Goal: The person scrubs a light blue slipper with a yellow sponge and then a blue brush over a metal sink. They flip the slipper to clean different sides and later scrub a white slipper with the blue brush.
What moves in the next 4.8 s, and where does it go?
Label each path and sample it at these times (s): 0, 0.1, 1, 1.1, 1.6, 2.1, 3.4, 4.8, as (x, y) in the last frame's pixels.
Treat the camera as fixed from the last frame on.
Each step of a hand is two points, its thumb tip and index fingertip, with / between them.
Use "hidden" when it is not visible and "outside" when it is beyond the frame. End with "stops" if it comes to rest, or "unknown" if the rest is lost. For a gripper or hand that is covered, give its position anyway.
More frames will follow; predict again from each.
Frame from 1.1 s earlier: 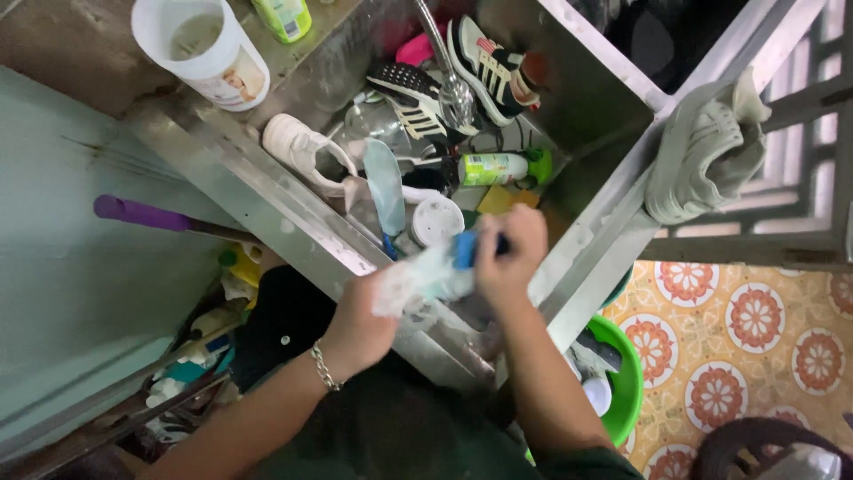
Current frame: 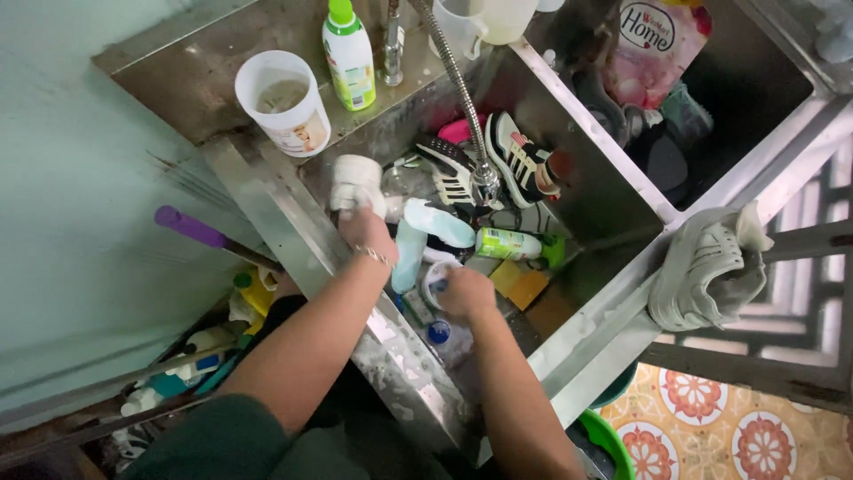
white sneaker: (356, 189) (368, 193) (441, 339) (442, 336) (451, 346) (462, 348) (457, 346) (467, 350)
blue scrub brush: (439, 285) (450, 278) (512, 399) (476, 421) (467, 426) (467, 441) (504, 412) (510, 410)
left hand: (367, 195)/(350, 205) (372, 209)/(352, 198) (439, 398)/(464, 385) (453, 419)/(487, 383) (463, 404)/(465, 403) (461, 415)/(468, 415) (469, 410)/(463, 416) (470, 396)/(477, 399)
right hand: (440, 299)/(448, 285) (442, 295)/(453, 277) (531, 371)/(522, 380) (490, 393)/(489, 401) (486, 387)/(485, 406) (481, 401)/(477, 415) (525, 382)/(511, 395) (544, 391)/(531, 405)

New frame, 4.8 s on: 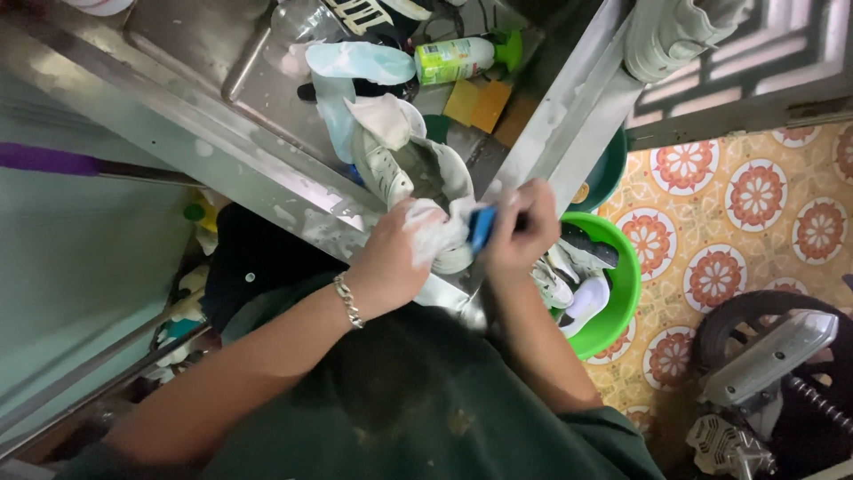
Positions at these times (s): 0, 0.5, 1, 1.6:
white sneaker: (413, 179) (427, 177) (428, 180) (431, 186)
blue scrub brush: (484, 227) (471, 245) (453, 274) (491, 229)
right hand: (514, 192)/(506, 214) (495, 200)/(488, 225) (462, 236)/(464, 257) (514, 191)/(511, 212)

